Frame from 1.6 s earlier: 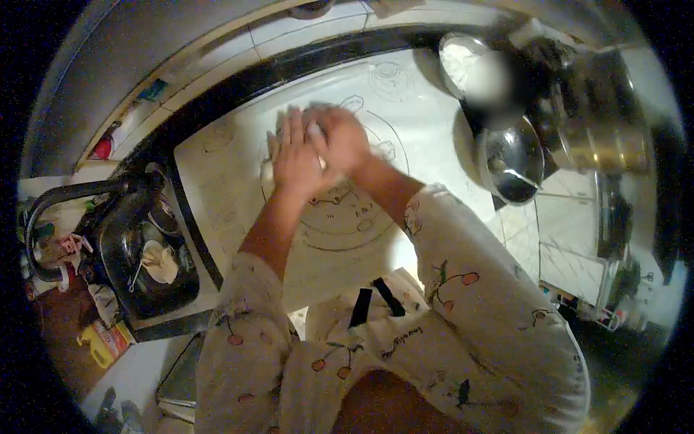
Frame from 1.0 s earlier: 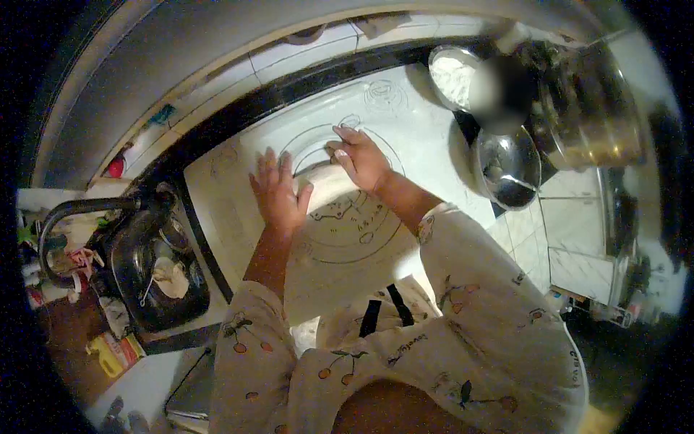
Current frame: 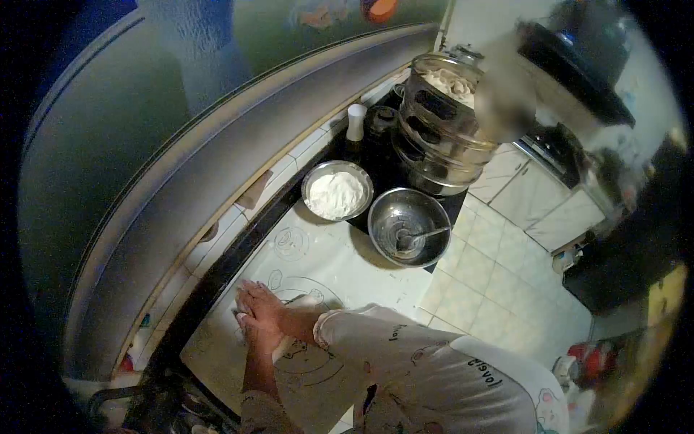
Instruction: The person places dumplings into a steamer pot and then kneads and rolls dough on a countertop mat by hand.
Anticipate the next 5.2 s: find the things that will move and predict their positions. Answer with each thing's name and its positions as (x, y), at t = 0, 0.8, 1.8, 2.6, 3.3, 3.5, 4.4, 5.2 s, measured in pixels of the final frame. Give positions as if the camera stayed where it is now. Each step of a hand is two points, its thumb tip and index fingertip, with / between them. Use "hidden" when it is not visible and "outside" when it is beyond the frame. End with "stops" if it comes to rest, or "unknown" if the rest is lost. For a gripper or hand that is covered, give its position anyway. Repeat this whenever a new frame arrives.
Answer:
white dough: (282, 339) (280, 324) hidden (302, 343) (310, 362) (288, 350) (304, 364) (270, 333)
right hand: (243, 315)/(239, 290) (262, 312)/(258, 292) (312, 325)/(303, 311) (299, 372)/(282, 352) (328, 359)/(308, 346) (302, 343)/(296, 331) (304, 367)/(285, 349) (284, 309)/(273, 297)

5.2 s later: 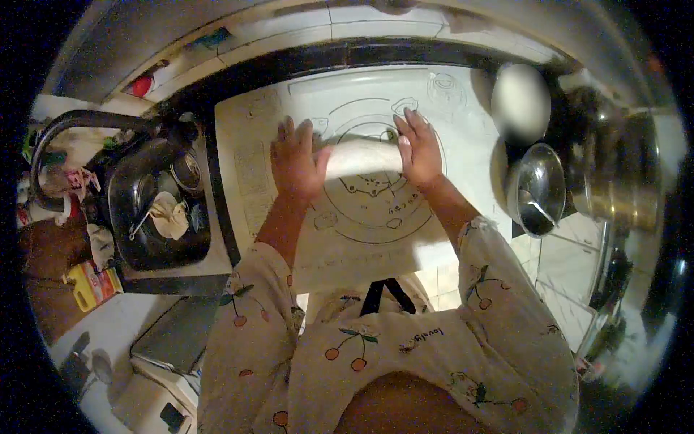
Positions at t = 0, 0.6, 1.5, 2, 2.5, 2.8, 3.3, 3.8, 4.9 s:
white dough: (361, 158) (358, 165) (370, 206) (357, 234) (363, 215) (362, 231) (364, 241) (357, 232) (367, 228)
left hand: (333, 166)/(312, 135) (372, 163)/(358, 123) (374, 195)/(363, 155) (371, 247)/(365, 216) (377, 252)/(366, 210) (364, 237)/(352, 207) (355, 267)/(350, 242) (342, 270)/(328, 237) (369, 279)/(367, 244)
right hand: (401, 149)/(399, 127) (340, 146)/(347, 118) (350, 189)/(360, 153) (359, 249)/(367, 217) (371, 231)/(369, 204) (361, 230)/(364, 204) (371, 253)/(373, 230) (388, 245)/(394, 219) (375, 267)/(376, 241)

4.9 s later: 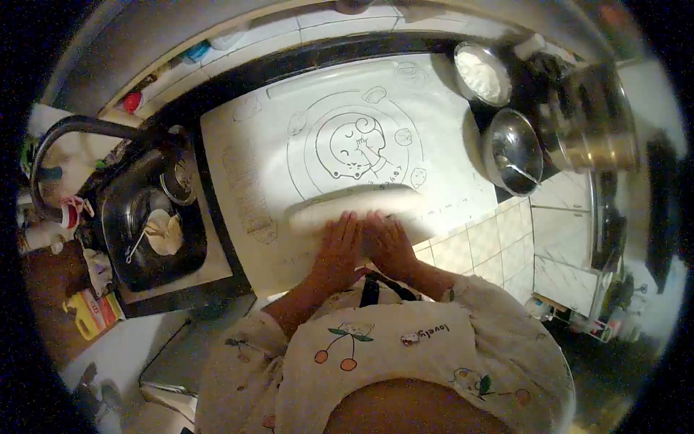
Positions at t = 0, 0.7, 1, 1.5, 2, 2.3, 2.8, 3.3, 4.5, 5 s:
white dough: (356, 209) (360, 177) (357, 164) (353, 214) (360, 211) (354, 161) (347, 153) (349, 190) (340, 175) (339, 176)
left hand: (366, 259)/(358, 223) (351, 187)/(344, 175) (352, 166)/(338, 157) (370, 213)/(362, 184) (373, 223)/(363, 191) (351, 154)/(346, 124) (360, 158)/(335, 141) (361, 223)/(349, 193) (331, 209)/(308, 173) (327, 201)/(314, 169)
right hand: (369, 248)/(366, 221) (405, 152)/(409, 167) (394, 152)/(407, 151) (357, 236)/(363, 197) (359, 234)/(365, 196) (345, 154)/(352, 122) (357, 141)/(364, 125) (366, 217)/(366, 187) (384, 179)/(381, 150) (371, 178)/(377, 145)

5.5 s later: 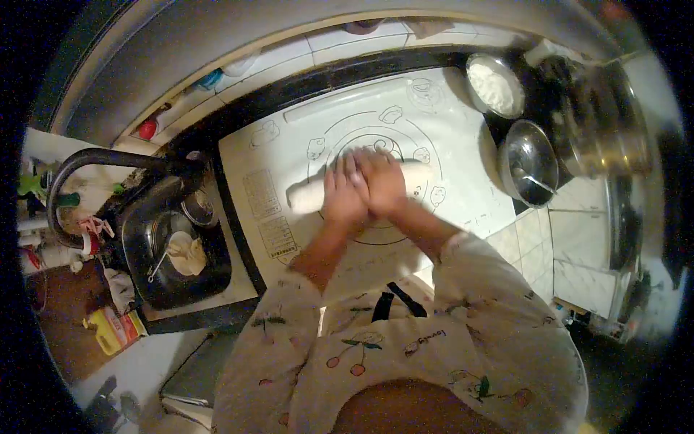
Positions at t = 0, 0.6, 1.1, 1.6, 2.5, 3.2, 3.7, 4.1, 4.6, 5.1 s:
white dough: (360, 186) (363, 184) (385, 204) (375, 201) (362, 201) (352, 204) (349, 230) (337, 201) (333, 213) (326, 233)
left hand: (378, 190)/(357, 154) (359, 201)/(341, 166) (387, 220)/(387, 226) (382, 242)/(381, 236) (360, 250)/(365, 250) (359, 254)/(359, 247) (359, 257)/(361, 247) (346, 251)/(347, 240) (351, 255)/(358, 254) (349, 246)/(353, 243)
right hand: (353, 175)/(354, 152) (404, 188)/(411, 167) (412, 151)/(403, 164) (378, 116)/(387, 130) (368, 102)/(376, 115) (349, 109)/(358, 118) (327, 187)/(341, 196) (327, 120)/(339, 130) (312, 158)/(324, 163) (315, 218)/(336, 221)

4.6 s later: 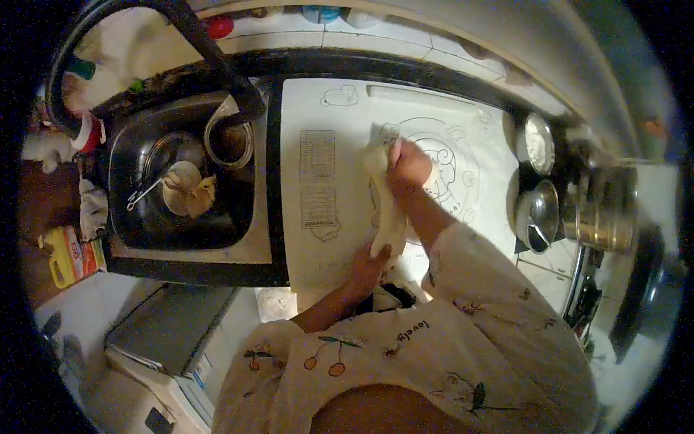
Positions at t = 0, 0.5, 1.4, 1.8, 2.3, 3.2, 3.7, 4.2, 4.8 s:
white dough: (387, 201) (372, 217) (365, 211) (361, 181) (356, 199) (346, 194) (348, 225) (352, 206) (420, 212)
left hand: (390, 246)/(389, 246) (387, 237)/(386, 234) (382, 222)/(383, 229) (377, 218)/(381, 220) (381, 221)/(383, 225) (372, 220)/(379, 213) (375, 238)/(375, 224) (356, 249)/(354, 234) (418, 228)/(414, 203)
right hand: (391, 141)/(395, 151) (378, 200)/(389, 209) (372, 191)/(382, 200) (369, 135)/(377, 138) (364, 179)/(374, 184) (347, 161)/(357, 161) (358, 218)/(370, 219) (370, 184)/(373, 178) (427, 225)/(416, 200)

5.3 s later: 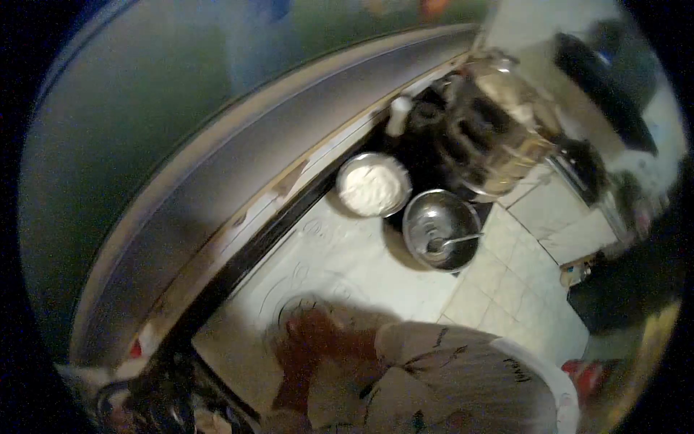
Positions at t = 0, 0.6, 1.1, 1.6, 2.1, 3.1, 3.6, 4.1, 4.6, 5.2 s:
white dough: (319, 356) (321, 356) (327, 363) (333, 371) (316, 350) (323, 336) (327, 328) (314, 308) (341, 344) (333, 333)
left hand: (316, 343)/(295, 326) (330, 359)/(311, 347) (299, 325)/(280, 312) (338, 371)/(323, 357) (318, 348)/(295, 337) (316, 292)/(292, 269) (335, 330)/(317, 314) (315, 298)/(287, 276) (360, 357)/(341, 342) (362, 350)/(340, 333)
right hand: (291, 328)/(295, 318) (311, 348)/(306, 344) (274, 313)/(273, 306) (326, 370)/(324, 361) (308, 346)/(308, 337) (303, 278)/(303, 270) (320, 315)/(322, 311) (293, 280)/(297, 274) (355, 361)/(343, 343) (353, 346)/(343, 328)

